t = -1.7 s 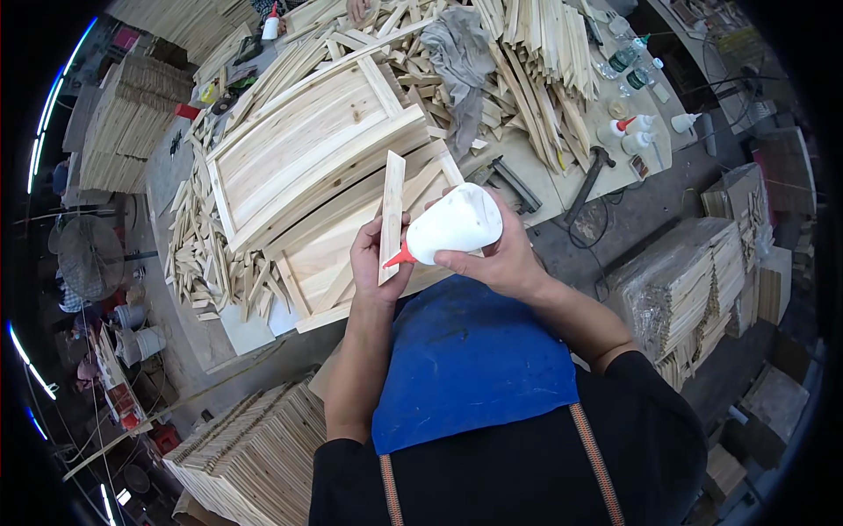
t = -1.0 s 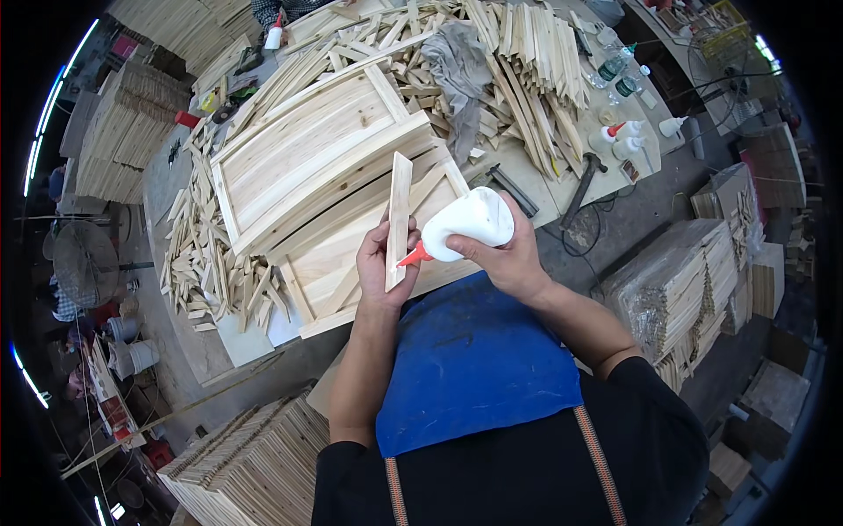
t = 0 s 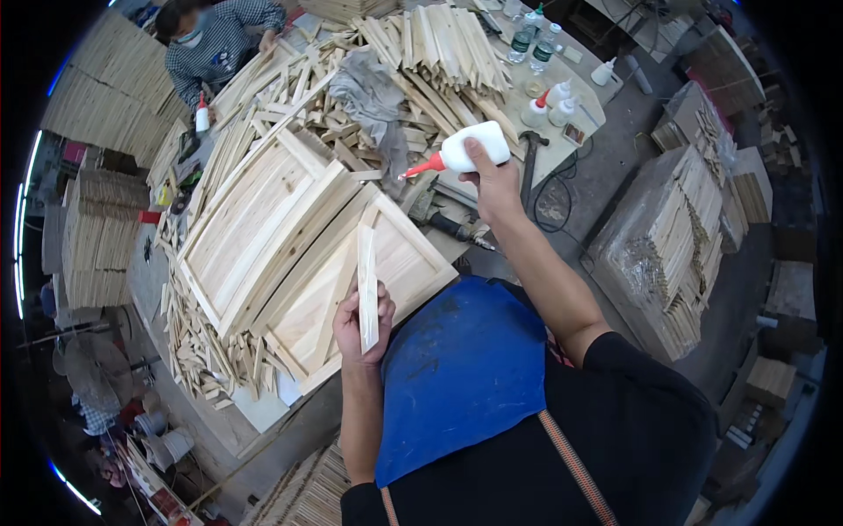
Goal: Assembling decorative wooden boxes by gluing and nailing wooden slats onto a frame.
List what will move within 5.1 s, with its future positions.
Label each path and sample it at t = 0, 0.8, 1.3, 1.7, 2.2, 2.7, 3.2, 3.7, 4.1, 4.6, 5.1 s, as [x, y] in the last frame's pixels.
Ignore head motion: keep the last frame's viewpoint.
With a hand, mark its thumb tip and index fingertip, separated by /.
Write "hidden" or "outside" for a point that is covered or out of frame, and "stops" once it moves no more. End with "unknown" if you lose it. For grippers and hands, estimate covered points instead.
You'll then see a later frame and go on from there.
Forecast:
white glue bottle with red nozzle: [472, 147] [501, 179] stops
short mitered wooden slat: [367, 287] [409, 275] [399, 274] [386, 280] [371, 287] [390, 284] [392, 283] [387, 282] [366, 289] [387, 283] [387, 283]
olive green pneumatic nail gun: [445, 214] [445, 214] [445, 214] [445, 214] [445, 214] [442, 206] [463, 213] [451, 256] [370, 280] [348, 288] [458, 179]
left hand: [351, 293]/[369, 274] [375, 300]/[385, 286] [383, 301]/[390, 282] [391, 293]/[390, 284] [354, 308]/[337, 291] [348, 310]/[335, 294] [348, 308]/[335, 293] [351, 303]/[338, 288] [355, 298]/[341, 284] [359, 296]/[344, 282] [330, 321]/[318, 314]
right hand: [464, 145]/[468, 143] [502, 195]/[490, 196] [411, 269]/[405, 256] [407, 289]/[397, 281] [409, 284]/[403, 279] [439, 236]/[440, 210] [464, 234]/[472, 228] [470, 272]/[477, 261] [398, 291]/[411, 276] [381, 294]/[393, 277] [465, 186]/[480, 190]

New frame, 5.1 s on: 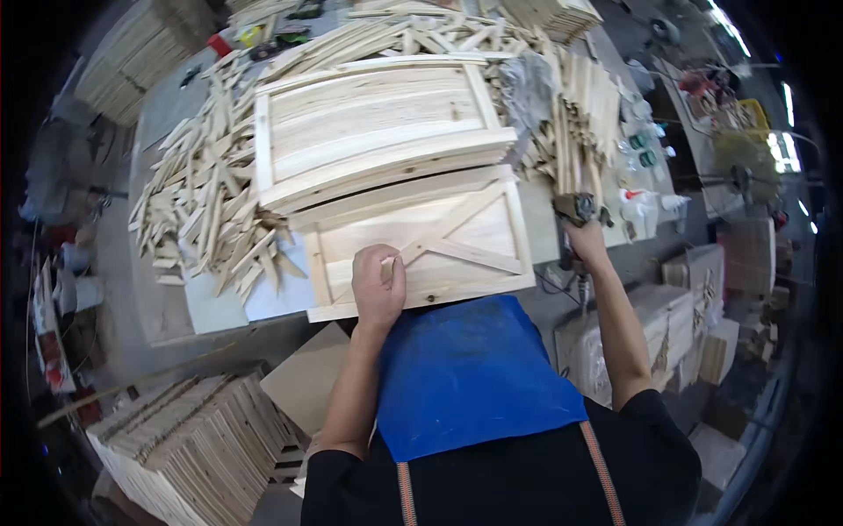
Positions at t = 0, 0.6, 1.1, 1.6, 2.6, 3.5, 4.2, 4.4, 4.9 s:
white glue bottle with red nozzle: [575, 231] [575, 231] [575, 231] [575, 231] [571, 234] [592, 210] [558, 236] [561, 242] [570, 230]
short mitered wooden slat: hidden hidden [265, 265] [352, 220] [358, 229] [392, 224] [405, 202] [410, 228] [408, 230]
olive green pneumatic nail gun: [577, 214] [540, 222] [536, 227] [547, 224] stops
left hand: [398, 259]/[392, 244] [267, 278]/[264, 277] [254, 258]/[249, 254] [319, 243]/[311, 238] [353, 245]/[343, 240] [386, 212]/[393, 190] [396, 231]/[396, 210] [400, 234]/[407, 208] [394, 204]/[427, 209]
right hand: [562, 221]/[568, 231] [524, 228]/[534, 213] [535, 274]/[544, 261] [548, 263]/[540, 266] [564, 249]/[545, 234] [590, 215]/[570, 197] [549, 238]/[529, 215] [556, 244]/[536, 219] [531, 248]/[531, 205]

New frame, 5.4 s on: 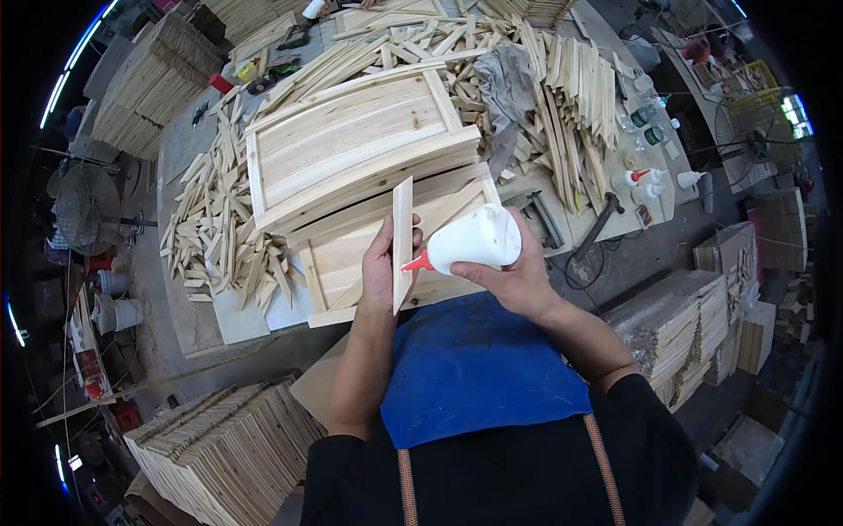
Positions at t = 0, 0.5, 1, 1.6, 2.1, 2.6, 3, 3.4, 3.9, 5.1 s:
white glue bottle with red nozzle: [472, 241] [477, 236] [542, 157] [569, 216] [577, 219] stops
short mitered wooden slat: [402, 243] [406, 245] [420, 260] [332, 244] [379, 239] [375, 241] [374, 242] [377, 244] [366, 242] [376, 243]
olive green pneumatic nail gun: [536, 218] [536, 218] [536, 218] [536, 218] [536, 218] [536, 218] [536, 218] [536, 218] [531, 217] [455, 222]
left hand: [384, 216]/[412, 215] [390, 218]/[417, 216] [404, 230]/[434, 233] [330, 257]/[330, 234] [369, 251]/[379, 232] [372, 251]/[378, 234] [367, 249]/[376, 233] [371, 251]/[380, 237] [379, 250]/[381, 238] [379, 254]/[388, 235]
right hand: [453, 272]/[471, 224] [458, 264]/[474, 218] [525, 162]/[536, 150] [577, 213]/[567, 209] [570, 230]/[547, 231] [544, 228]/[525, 232] [533, 233]/[520, 234] [533, 235]/[521, 236] [522, 235]/[528, 224] [465, 241]/[474, 232]

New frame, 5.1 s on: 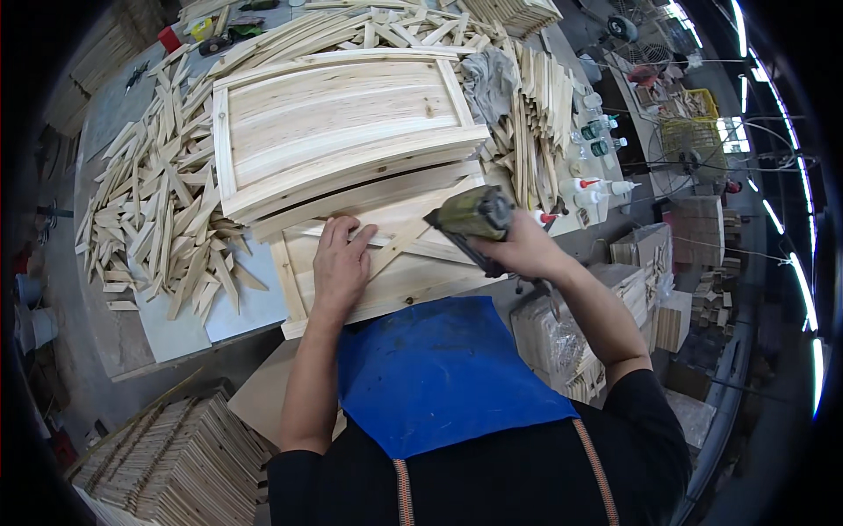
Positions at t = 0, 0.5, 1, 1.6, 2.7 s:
short mitered wooden slat: [358, 237] [332, 230] [336, 231] hidden [334, 232]
olive green pneumatic nail gun: [476, 221] [427, 232] [404, 229] [342, 208] [514, 218]
left hand: [363, 249]/[374, 228] [367, 248]/[377, 226] [302, 237]/[282, 215] [302, 233]/[280, 210] [379, 269]/[369, 233]
right hand: [475, 240]/[477, 230] [426, 255]/[431, 246] [405, 254]/[413, 246] [340, 235]/[349, 225] [513, 233]/[521, 228]

